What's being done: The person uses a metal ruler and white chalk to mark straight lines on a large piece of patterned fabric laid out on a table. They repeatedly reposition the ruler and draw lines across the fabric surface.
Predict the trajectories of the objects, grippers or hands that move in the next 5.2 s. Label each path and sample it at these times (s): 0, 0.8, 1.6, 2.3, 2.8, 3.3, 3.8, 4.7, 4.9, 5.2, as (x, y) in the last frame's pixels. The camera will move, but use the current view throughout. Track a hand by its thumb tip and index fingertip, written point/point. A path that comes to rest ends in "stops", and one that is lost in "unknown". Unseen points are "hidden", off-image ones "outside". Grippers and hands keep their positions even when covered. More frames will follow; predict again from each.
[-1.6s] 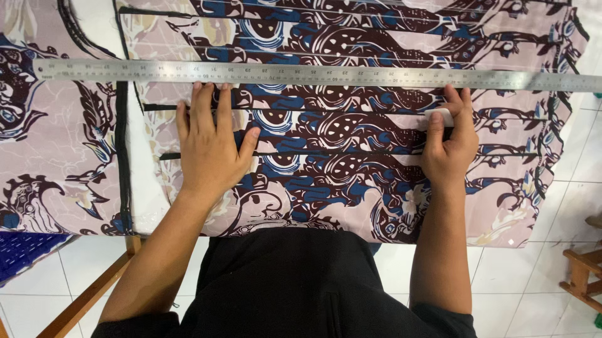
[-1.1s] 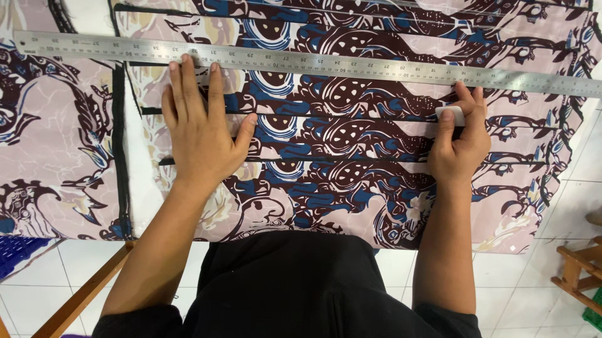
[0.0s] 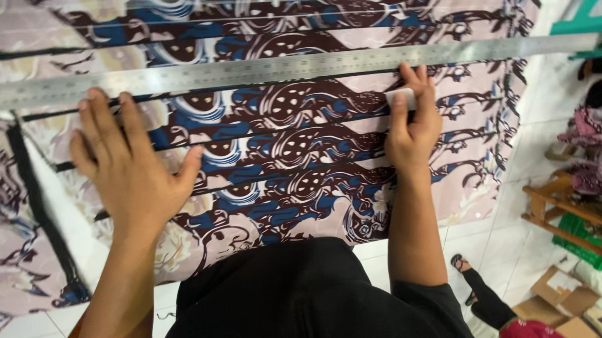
long metal ruler: (325, 65) (341, 63) (357, 61) (312, 57) (265, 65) (263, 65) (233, 70) (171, 82) (117, 93) (168, 86)
white tailor's chalk: (401, 99) (397, 97) (403, 95) (370, 90) (354, 90) (302, 44) (275, 48) (167, 67) (81, 85) outside
left hand: (195, 146)/(122, 99) (199, 149)/(127, 100) (200, 145)/(127, 104) (192, 142)/(136, 91) (187, 139)/(142, 91) (192, 134)/(159, 89) (191, 137)/(151, 90) (184, 141)/(141, 94) (178, 146)/(138, 104) (171, 146)/(135, 109)
right hand: (399, 93)/(400, 87) (396, 92)/(399, 84) (401, 90)/(404, 87) (369, 84)/(373, 78) (350, 81)/(352, 63) (313, 43)/(307, 32) (285, 45)/(278, 40) (175, 69)/(163, 62) (92, 86)/(75, 77) (2, 96)/outside

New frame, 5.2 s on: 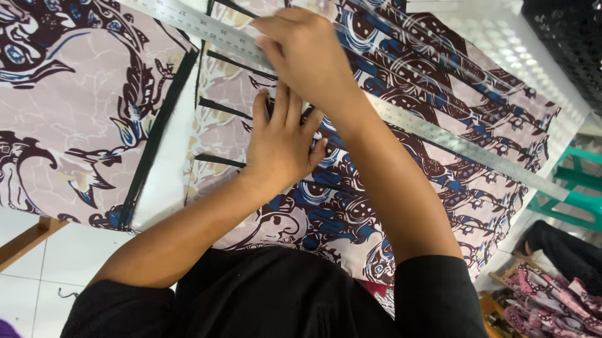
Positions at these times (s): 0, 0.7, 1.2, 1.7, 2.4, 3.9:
long metal ruler: (362, 101) (407, 118) (417, 120) (464, 133) (459, 126) (466, 147)
white tailor's chalk: (252, 32) (332, 47) (333, 53) (428, 98) (449, 111) hidden
left hand: (324, 140)/(320, 100) (333, 141)/(334, 96) (341, 142)/(342, 97) (348, 139)/(355, 101) (380, 109)/(349, 53) (387, 116)/(357, 54)
right hand: (261, 39)/(257, 25) (331, 52)/(334, 36) (336, 69)/(338, 49) (426, 112)/(433, 94) (450, 125)/(452, 109) (565, 197)/(565, 197)

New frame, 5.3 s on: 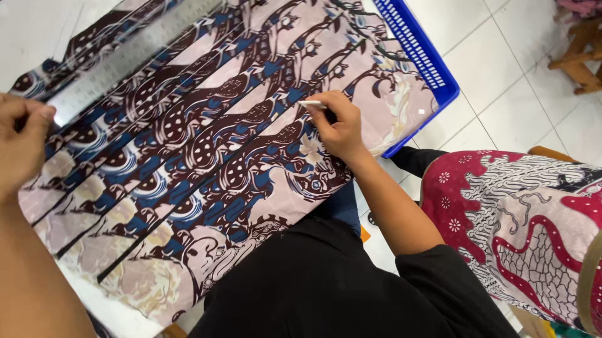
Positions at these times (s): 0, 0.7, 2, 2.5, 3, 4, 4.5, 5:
long metal ruler: (160, 33) (14, 32) hidden hidden outside outside outside (127, 94)
white tailor's chalk: (311, 104) (314, 98) (315, 91) (315, 100) (310, 108) (311, 107) (313, 104) (303, 121)
left hand: (47, 117)/(45, 124) outside (66, 116)/(66, 123) (66, 136)/(24, 121) unknown
right hand: (310, 106)/(311, 101) (310, 99)/(311, 95) (312, 94)/(312, 89) (312, 97)/(313, 97) (308, 106)/(310, 106) (307, 107)/(308, 105) (309, 104)/(310, 102) (301, 121)/(296, 116)

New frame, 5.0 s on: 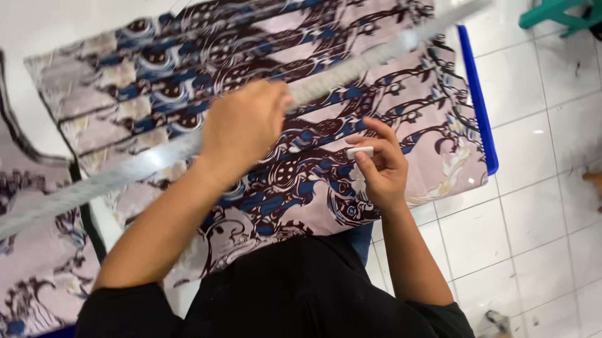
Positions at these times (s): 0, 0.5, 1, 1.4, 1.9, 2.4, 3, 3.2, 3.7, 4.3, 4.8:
long metal ruler: (287, 96) (242, 155) (195, 144) (185, 136) (210, 126) (185, 138) (182, 137) (181, 139) (187, 141) (181, 137) (188, 129)
white tailor's chalk: (360, 152) (370, 125) (374, 96) (367, 92) (350, 109) stops
left hand: (287, 99)/(280, 97) (300, 143)/(288, 137) (164, 189)/(146, 174) (136, 197)/(125, 187) (141, 201)/(133, 191) (133, 202)/(126, 198) (132, 203)/(124, 198) (135, 204)/(125, 199) (136, 211)/(123, 202) (141, 207)/(124, 196) (141, 204)/(122, 193)
right hand: (359, 152)/(356, 146) (376, 120)/(370, 116) (380, 91)/(374, 86) (363, 89)/(363, 85) (349, 107)/(351, 105) (349, 108)/(351, 110) (342, 105)/(348, 105) (343, 104)/(351, 103) stops

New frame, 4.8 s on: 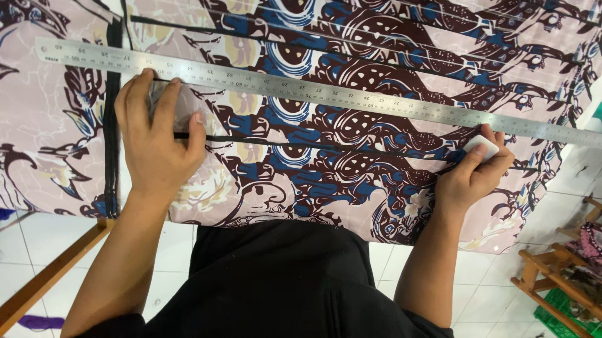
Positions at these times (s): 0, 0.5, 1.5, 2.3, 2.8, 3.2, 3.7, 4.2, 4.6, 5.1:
long metal ruler: (372, 102) (397, 103) (408, 112) (403, 114) (404, 112) (406, 111) (410, 116) (408, 115) (409, 114) (406, 111)
white tailor's chalk: (481, 147) (491, 152) (492, 152) (486, 134) (485, 135) (490, 136) (495, 139) (495, 138) (493, 136) (488, 134)
left hand: (195, 115)/(176, 89) (202, 113)/(186, 82) (184, 121)/(170, 98) (196, 124)/(174, 96) (197, 119)/(176, 96) (191, 120)/(171, 98) (198, 124)/(178, 96) (193, 123)/(172, 95) (194, 121)/(176, 92) (191, 118)/(174, 92)
right hand: (484, 145)/(487, 138) (493, 149)/(497, 138) (497, 151)/(503, 141) (488, 131)/(494, 126) (486, 133)/(486, 135) (492, 134)/(494, 132) (498, 137)/(501, 131) (500, 137)/(503, 130) (496, 136)/(497, 130) (491, 132)/(489, 129)

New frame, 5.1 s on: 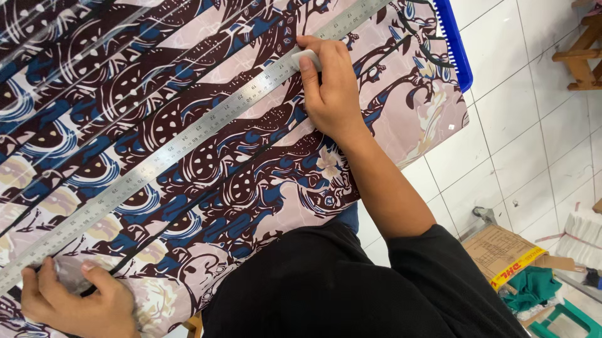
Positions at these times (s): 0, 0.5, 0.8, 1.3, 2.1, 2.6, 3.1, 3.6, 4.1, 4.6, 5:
long metal ruler: (221, 115) (224, 114) (222, 108) (219, 104) (179, 134) (157, 152) (158, 153) (197, 123) (201, 119) (198, 120) (196, 120)
white tailor's chalk: (306, 59) (306, 58) (302, 55) (306, 49) (279, 65) (143, 155) (131, 134) (251, 133) (247, 129) (248, 127) (206, 107)
left hand: (82, 269)/(52, 267) (87, 269)/(58, 265) (87, 265)/(55, 261) (84, 257)/(50, 252) (95, 249)/(53, 250) (110, 242)/(67, 228) (112, 242)/(72, 227) (124, 240)/(84, 225) (122, 238)/(81, 224) (122, 241)/(82, 227) (120, 242)/(82, 230)
right hand: (303, 58)/(305, 53) (301, 56)/(303, 49) (300, 53)/(302, 48) (304, 46)/(303, 40) (278, 67)/(281, 67) (144, 151)/(133, 149) (140, 136)/(133, 132) (249, 132)/(246, 125) (246, 129)/(243, 122) (246, 127)/(244, 120) (213, 111)/(206, 107)

